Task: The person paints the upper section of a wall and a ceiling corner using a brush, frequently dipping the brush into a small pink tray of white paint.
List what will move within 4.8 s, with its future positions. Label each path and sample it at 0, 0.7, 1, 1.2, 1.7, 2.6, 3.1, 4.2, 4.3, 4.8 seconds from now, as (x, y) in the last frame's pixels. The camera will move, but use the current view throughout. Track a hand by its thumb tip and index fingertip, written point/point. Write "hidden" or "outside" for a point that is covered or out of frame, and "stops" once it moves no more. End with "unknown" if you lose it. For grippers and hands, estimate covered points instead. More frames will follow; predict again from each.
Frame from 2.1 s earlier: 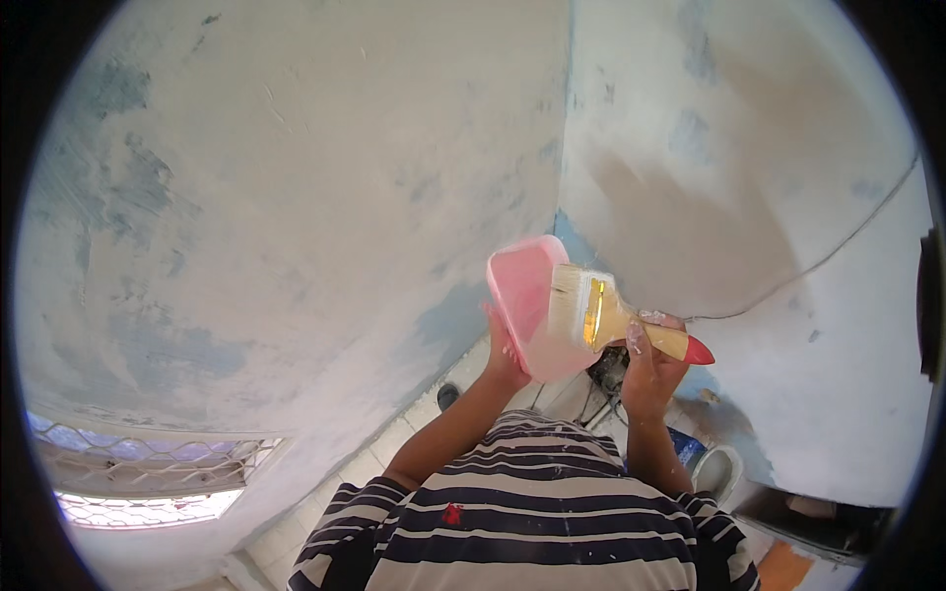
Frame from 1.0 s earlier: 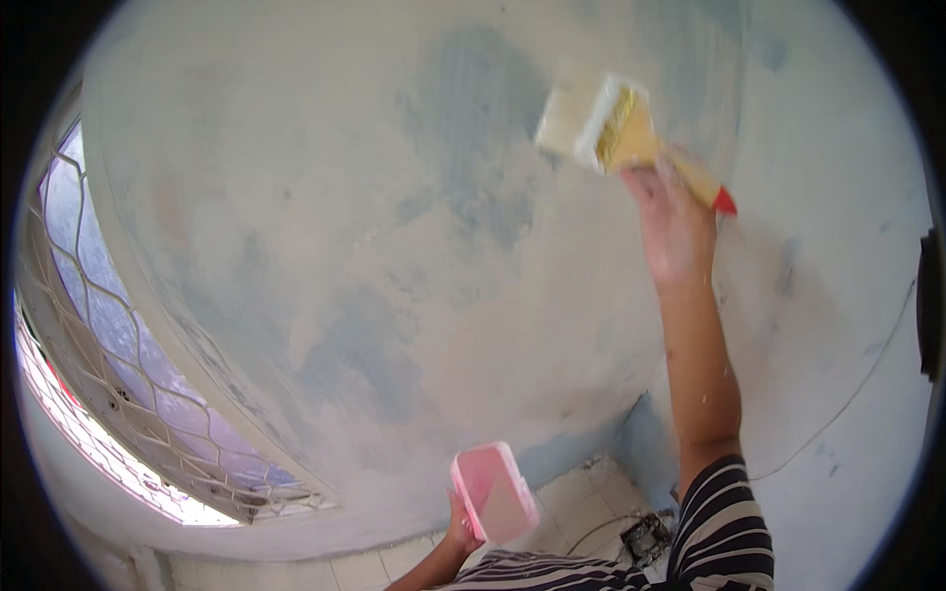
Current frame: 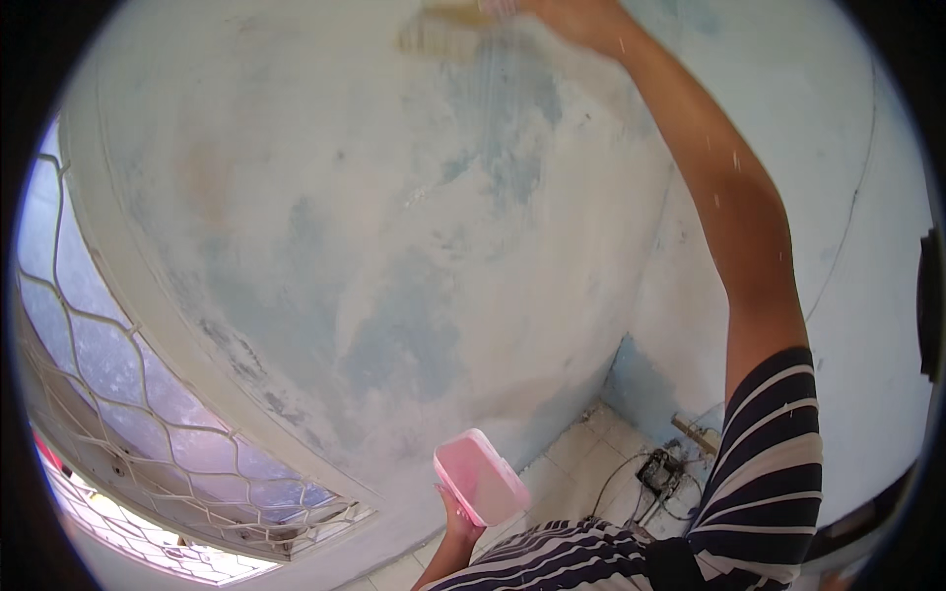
wide paintbrush with red-tipped wooden handle: (461, 19) (500, 103) (493, 164) (489, 203) (483, 152) (471, 60) outside (473, 173) (464, 244) outside
right hand: (524, 26)/(515, 23) (509, 108)/(508, 105) outside (518, 214)/(495, 212) outside (482, 71)/(471, 64) outside (507, 182)/(489, 186) (499, 245)/(483, 248) outside

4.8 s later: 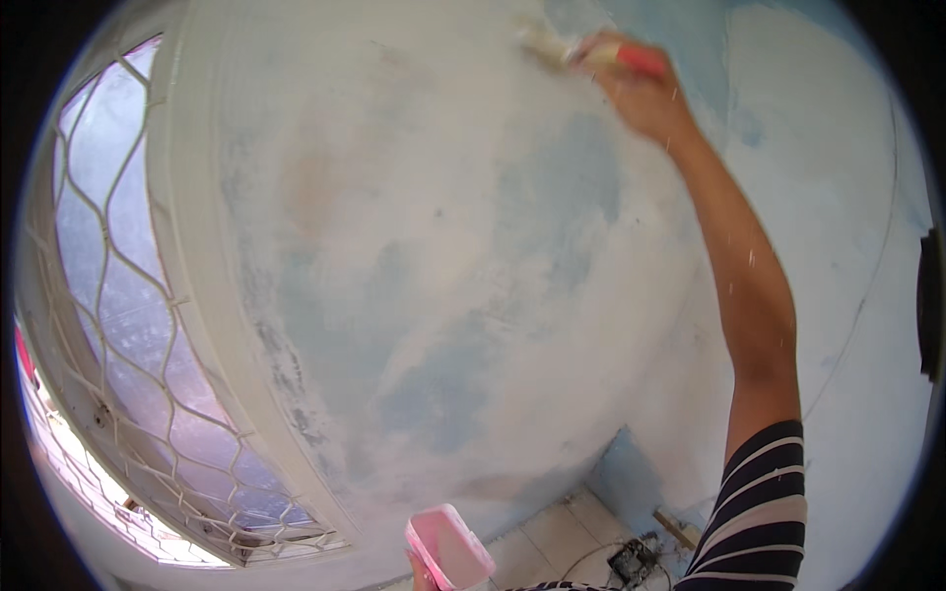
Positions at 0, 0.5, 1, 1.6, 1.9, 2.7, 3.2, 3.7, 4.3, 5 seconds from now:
small pink plastic paint tray: hidden hidden (484, 533) (590, 482) (633, 475) (676, 459) (673, 451) (644, 465) (544, 511) hidden
wide paintbrush with red-tipped wooden handle: (582, 53) (688, 74) (583, 437) (659, 488) (703, 482) (734, 470) (734, 462) (704, 452) (621, 474) (695, 138)
right hand: (587, 72)/(582, 63) (673, 75)/(669, 70) (598, 449)/(606, 432) (658, 491)/(667, 467) (698, 486)/(708, 465) (728, 478)/(746, 457) (732, 468)/(749, 447) (718, 460)/(727, 444) (648, 482)/(654, 465) (713, 171)/(725, 158)

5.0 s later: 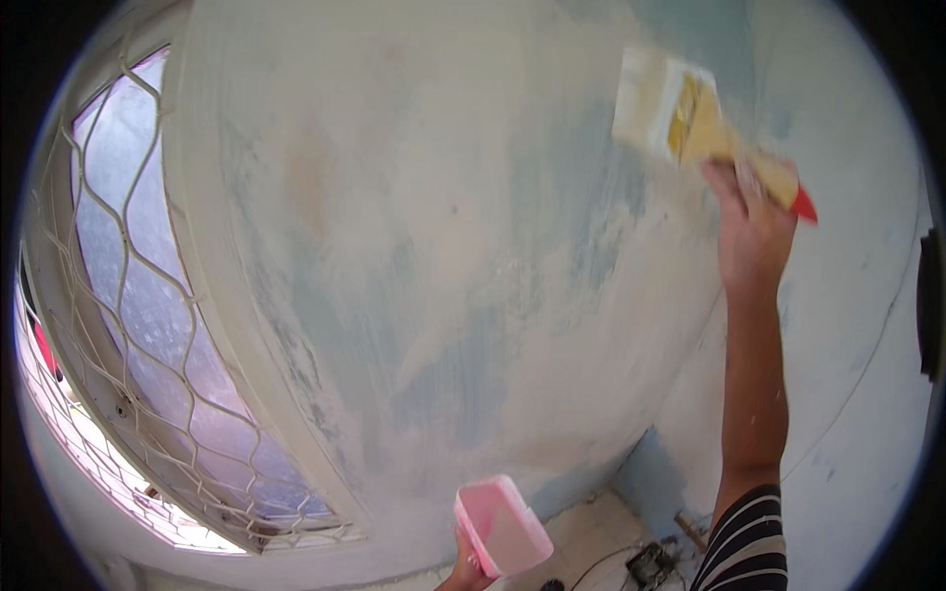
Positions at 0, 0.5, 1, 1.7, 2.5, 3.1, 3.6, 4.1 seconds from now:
small pink plastic paint tray: hidden hidden (482, 526) (476, 529) (470, 532) (466, 537) (462, 542) hidden
wide paintbrush with red-tipped wooden handle: (707, 131) (584, 132) outside outside outside (576, 158) (495, 416) (589, 111)
right hand: (725, 165)/(738, 152) (589, 158)/(567, 142) outside outside outside (588, 177)/(589, 163) (527, 431)/(509, 430) (592, 130)/(592, 105)

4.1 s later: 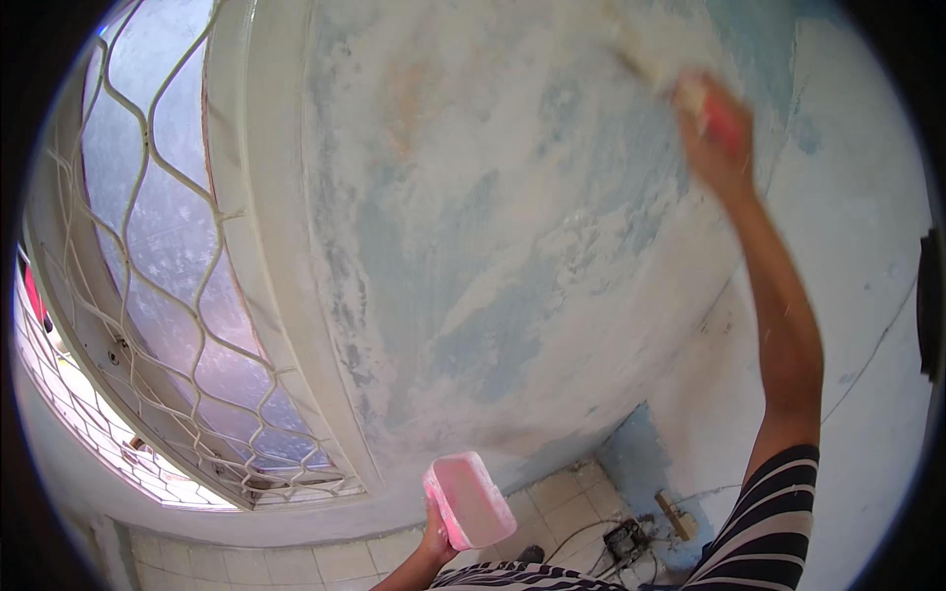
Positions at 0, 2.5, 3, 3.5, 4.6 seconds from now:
wide paintbrush with red-tipped wooden handle: (673, 86) (551, 299) outside (632, 57) (674, 7)
right hand: (673, 103)/(675, 81) (584, 324)/(570, 329) outside (657, 61)/(659, 51) (672, 23)/(676, 8)

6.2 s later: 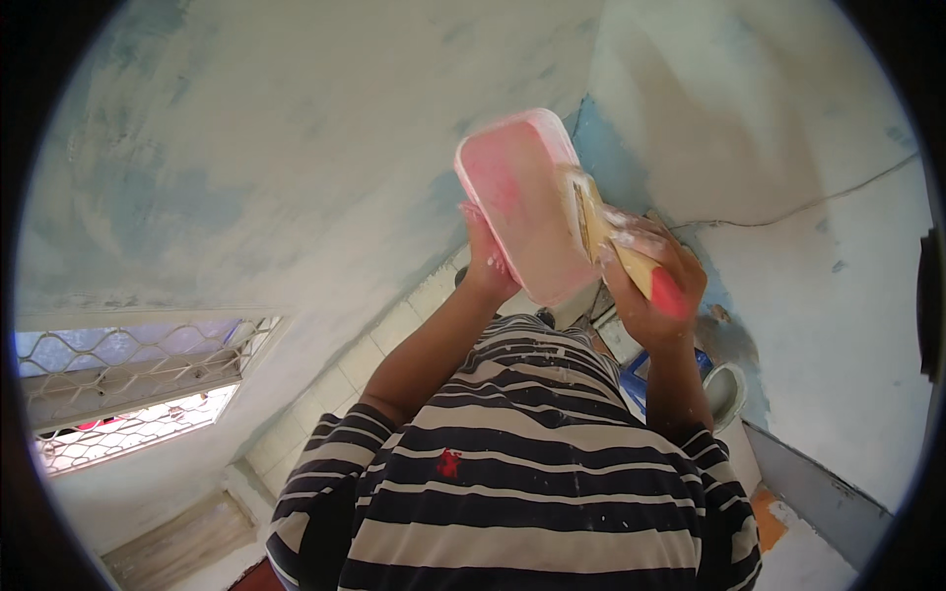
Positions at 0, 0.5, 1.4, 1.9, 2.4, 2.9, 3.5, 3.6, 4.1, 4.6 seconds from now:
small pink plastic paint tray: (525, 207) (594, 181) (587, 195) (551, 218) (454, 265) (319, 316) hidden hidden hidden hidden
wide paintbrush with red-tipped wooden handle: (612, 241) (640, 212) (640, 185) (653, 162) (578, 113) hidden hidden hidden hidden hidden
left hand: (457, 200)/(528, 168) (535, 177)/(596, 160) (514, 172)/(585, 158) (479, 214)/(541, 190) (396, 273)/(444, 239) (280, 322)/(312, 290) unknown
right hand: (609, 246)/(624, 233) (635, 220)/(645, 207) (666, 179)/(667, 166) (691, 165)/(688, 147) (630, 123)/(638, 99) unknown

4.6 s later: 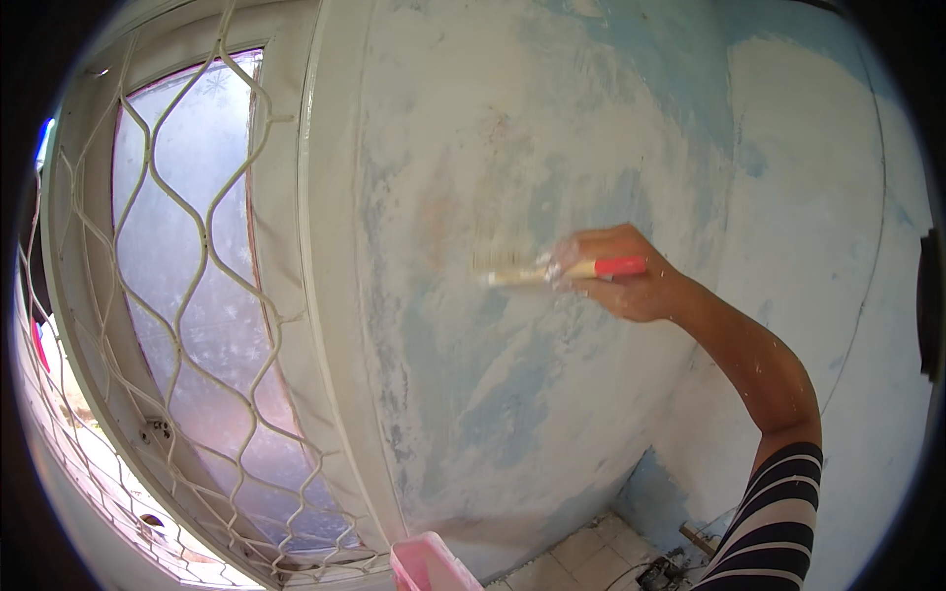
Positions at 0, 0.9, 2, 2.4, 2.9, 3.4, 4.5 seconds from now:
wide paintbrush with red-tipped wooden handle: (550, 270) (549, 242) (536, 373) (637, 131) (517, 494) (531, 316) (500, 466)
right hand: (571, 256)/(562, 242) (569, 254)/(563, 238) (556, 381)/(540, 366) (605, 168)/(595, 150) (534, 502)/(524, 499) (549, 344)/(538, 335) (526, 457)/(511, 456)

